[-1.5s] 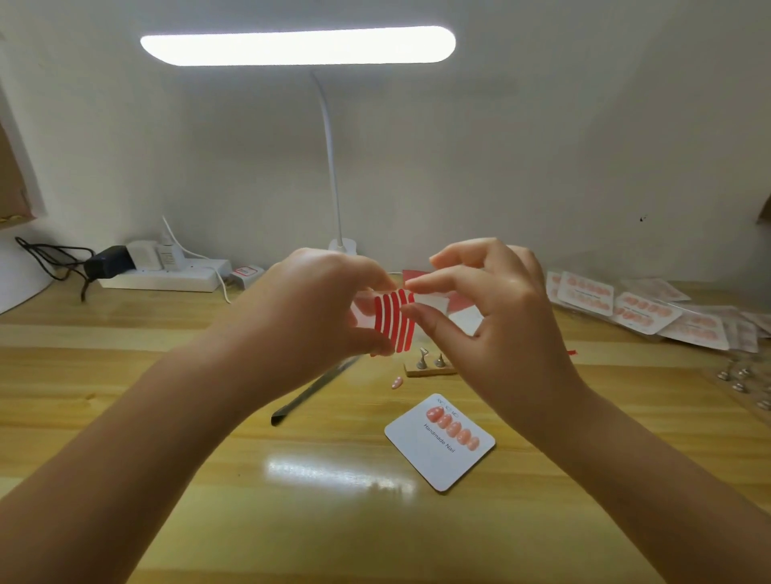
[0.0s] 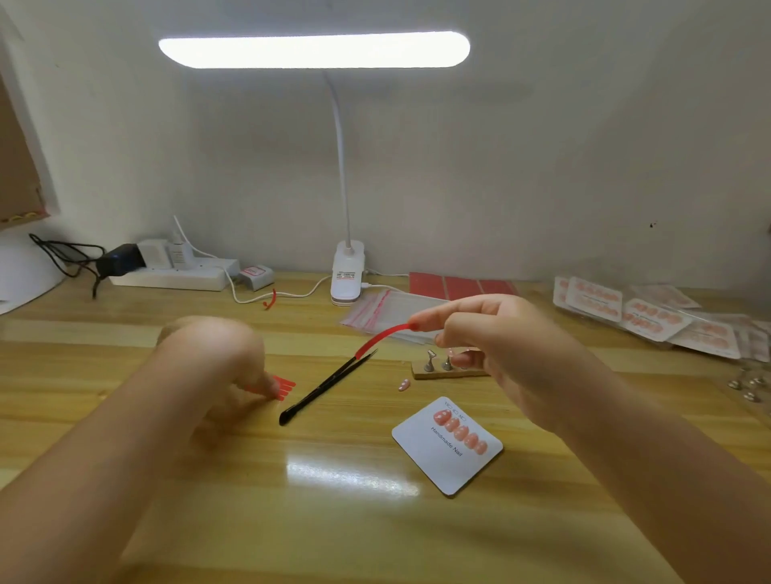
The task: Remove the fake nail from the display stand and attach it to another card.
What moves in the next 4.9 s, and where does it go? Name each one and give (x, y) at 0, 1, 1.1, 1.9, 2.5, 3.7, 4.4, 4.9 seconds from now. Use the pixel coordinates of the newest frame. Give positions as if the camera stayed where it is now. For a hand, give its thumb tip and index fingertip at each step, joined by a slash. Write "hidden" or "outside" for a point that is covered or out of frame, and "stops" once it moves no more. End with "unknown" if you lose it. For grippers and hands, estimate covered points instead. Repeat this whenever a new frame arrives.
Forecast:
sheet of red adhesive strips: (279, 388) hidden hidden hidden (255, 379) stops
single red adhesive strip: (382, 336) (413, 324) (410, 321) (389, 325) (382, 336) (429, 305) (431, 309) (441, 321)
white card with pink fake nails: (447, 444) (447, 444) (447, 444) (438, 457) (439, 396) (448, 353) (434, 352) (436, 355)
left hand: (281, 385)/(232, 374) (406, 328)/(419, 286) (405, 325)/(416, 284) (409, 314)/(418, 274) (416, 359)/(400, 288) (424, 302)/(420, 257) (428, 303)/(412, 263) (441, 314)/(427, 271)
right hand: (431, 340)/(402, 335) (442, 338)/(412, 315) (442, 339)/(427, 312) (439, 499)/(431, 401) (416, 442)/(451, 335) (468, 314)/(466, 331) (449, 324)/(447, 326) (444, 338)/(433, 311)

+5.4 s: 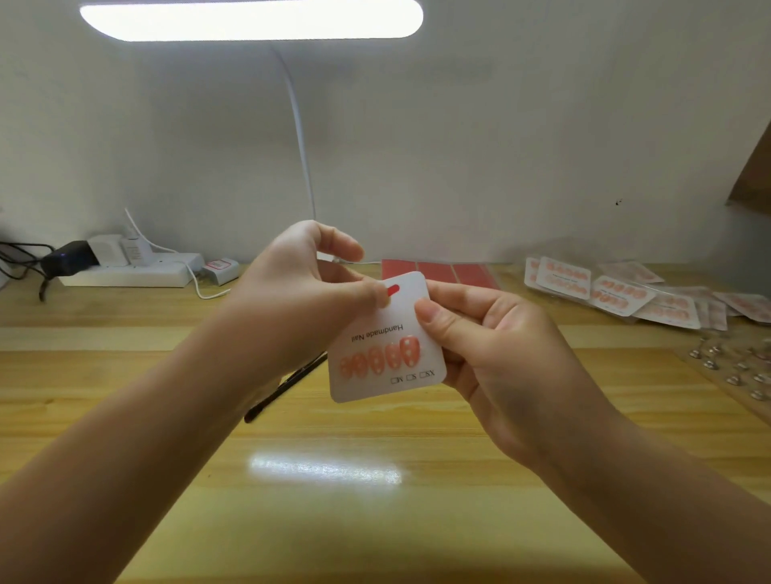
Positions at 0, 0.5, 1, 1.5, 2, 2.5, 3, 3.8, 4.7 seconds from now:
single red adhesive strip: (392, 290) (386, 296) (391, 304) (391, 307) (415, 316) (406, 311) (398, 313) (413, 289) (409, 288)
white card with pink fake nails: (384, 338) (375, 335) (378, 336) (378, 339) (401, 346) (406, 337) (408, 338) (415, 315) (410, 315)
left hand: (387, 288)/(364, 254) (377, 293)/(362, 261) (387, 293)/(372, 262) (389, 294)/(373, 264) (417, 309)/(388, 277) (427, 331)/(397, 265) (389, 326)/(393, 262) (390, 307)/(367, 239) (386, 302)/(356, 234)
right hand: (416, 306)/(395, 285) (418, 311)/(391, 282) (399, 315)/(383, 280) (392, 324)/(376, 286) (413, 313)/(407, 308) (416, 306)/(405, 298) (420, 307)/(409, 298) (445, 279)/(442, 270) (442, 280)/(430, 269)

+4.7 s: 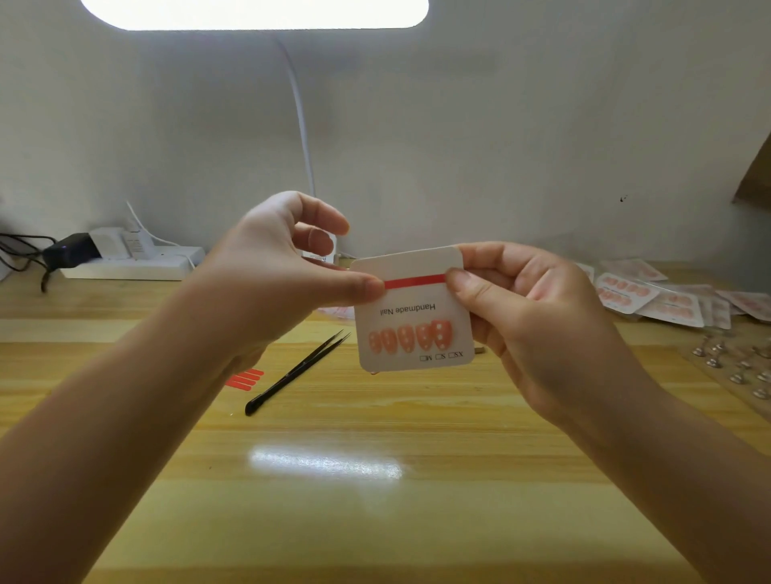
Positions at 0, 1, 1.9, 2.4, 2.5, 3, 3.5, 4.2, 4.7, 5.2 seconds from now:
single red adhesive strip: (411, 282) hidden (395, 301) (374, 311) (369, 318) (367, 325) (378, 333) (374, 337) (409, 312) (387, 318)
white card with pink fake nails: (412, 309) (428, 338) (395, 327) (401, 333) (400, 336) (400, 341) (401, 351) (402, 351) (404, 356) (406, 347)
left hand: (388, 296)/(359, 228) (433, 303)/(389, 226) (363, 297)/(363, 241) (423, 307)/(412, 229) (419, 306)/(411, 230) (414, 306)/(399, 228) (413, 307)/(400, 245) (408, 314)/(413, 250) (408, 309)/(424, 266) (413, 303)/(413, 264)
right hand: (445, 275)/(433, 263) (428, 303)/(430, 287) (431, 318)/(422, 324) (418, 314)/(416, 328) (418, 317)/(412, 327) (414, 322)/(411, 330) (417, 324)/(407, 332) (416, 326)/(409, 331) (423, 317)/(419, 325) (429, 305)/(419, 314)

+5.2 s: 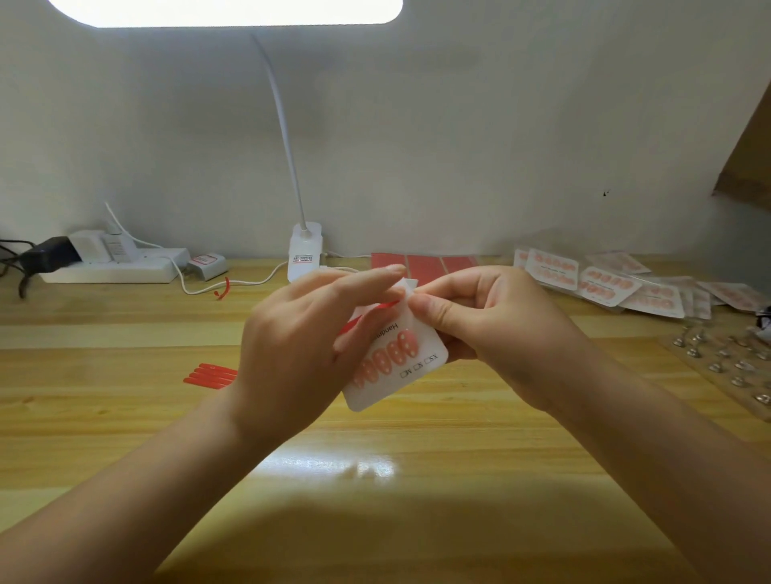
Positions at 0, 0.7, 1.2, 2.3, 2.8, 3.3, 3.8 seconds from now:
single red adhesive strip: (367, 315) hidden hidden (363, 331) (364, 345) (364, 360) (381, 294)
white card with pink fake nails: (387, 344) (383, 343) (384, 354) (384, 350) (382, 352) (390, 365) (372, 273)
left hand: (392, 300)/(391, 260) (392, 296)/(376, 230) (386, 301)/(377, 244) (364, 299)/(379, 250) (389, 304)/(383, 252) (401, 313)/(392, 263) (348, 287)/(337, 266)
right hand: (409, 301)/(400, 311) (400, 308)/(396, 314) (399, 314)/(391, 320) (401, 309)/(397, 316) (400, 312)/(397, 318) (402, 307)/(396, 313) (416, 308)/(406, 315)

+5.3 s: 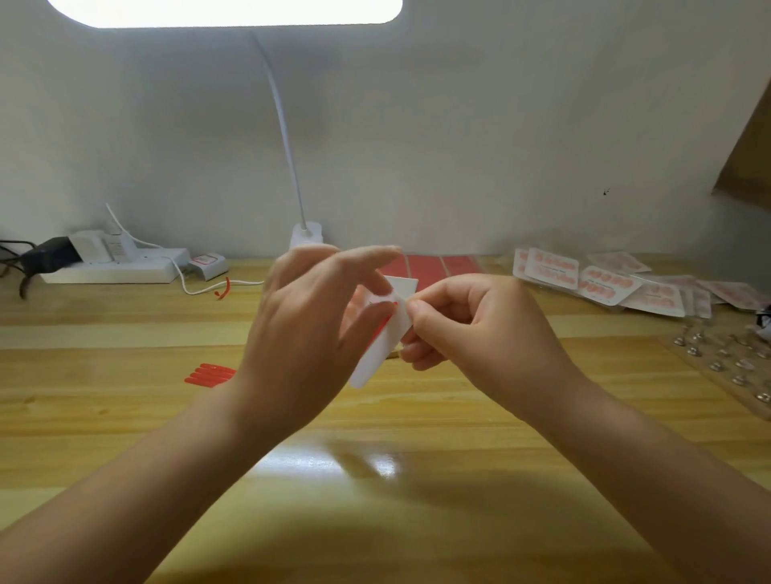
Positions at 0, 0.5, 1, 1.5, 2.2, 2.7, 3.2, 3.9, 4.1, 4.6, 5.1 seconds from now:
single red adhesive strip: (382, 325) (378, 332) (385, 311) (388, 311) hidden hidden (365, 348) (357, 337) (354, 333) (348, 325) (369, 309)
white card with pink fake nails: (373, 325) (372, 328) (366, 321) (364, 316) (368, 313) (376, 311) (376, 311) (375, 315) (374, 314) (360, 294) (364, 291)
left hand: (395, 292)/(388, 240) (395, 300)/(387, 248) (396, 300)/(386, 253) (398, 299)/(387, 259) (391, 290)/(375, 242) (392, 297)/(379, 252) (389, 294)/(375, 250) (389, 299)/(384, 253) (385, 295)/(378, 260) (388, 292)/(374, 270) (396, 291)/(381, 256)
right hand: (411, 307)/(404, 326) (412, 306)/(400, 322) (415, 305)/(403, 316) (416, 301)/(409, 313) (404, 306)/(395, 319) (409, 304)/(397, 318) (406, 302)/(395, 310) (407, 303)/(396, 316) (405, 299)/(394, 312) (409, 297)/(397, 303) (416, 294)/(401, 300)

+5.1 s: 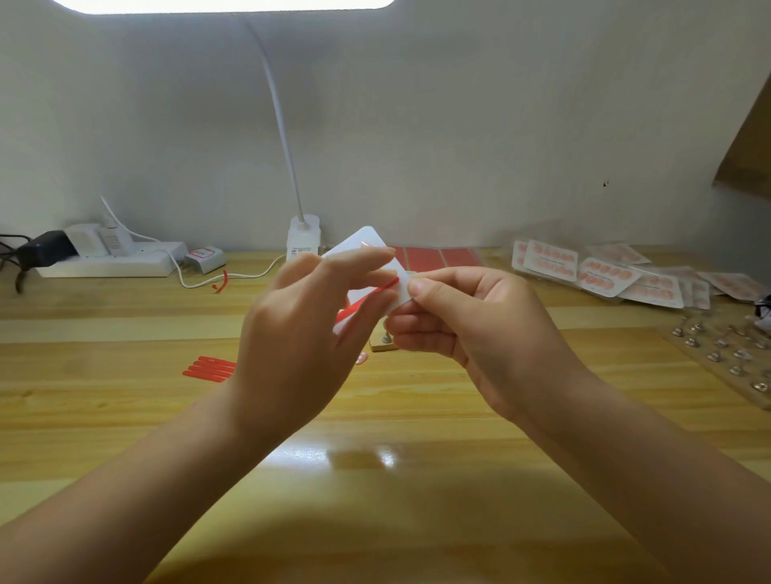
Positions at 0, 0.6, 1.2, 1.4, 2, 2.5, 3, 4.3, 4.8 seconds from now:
single red adhesive strip: (366, 300) (361, 300) (366, 296) (372, 283) (366, 296) (368, 298) (364, 298) (391, 284) hidden
white card with pink fake nails: (361, 282) (358, 280) (363, 275) (364, 267) (359, 267) (362, 272) (361, 273) (375, 276) (375, 275)
left hand: (393, 281)/(378, 246) (392, 286)/(370, 231) (392, 288)/(379, 253) (394, 277)/(367, 242) (397, 295)/(383, 274) (405, 295)/(378, 244) (393, 283)/(374, 244) (391, 279)/(362, 237) (391, 279)/(361, 236)

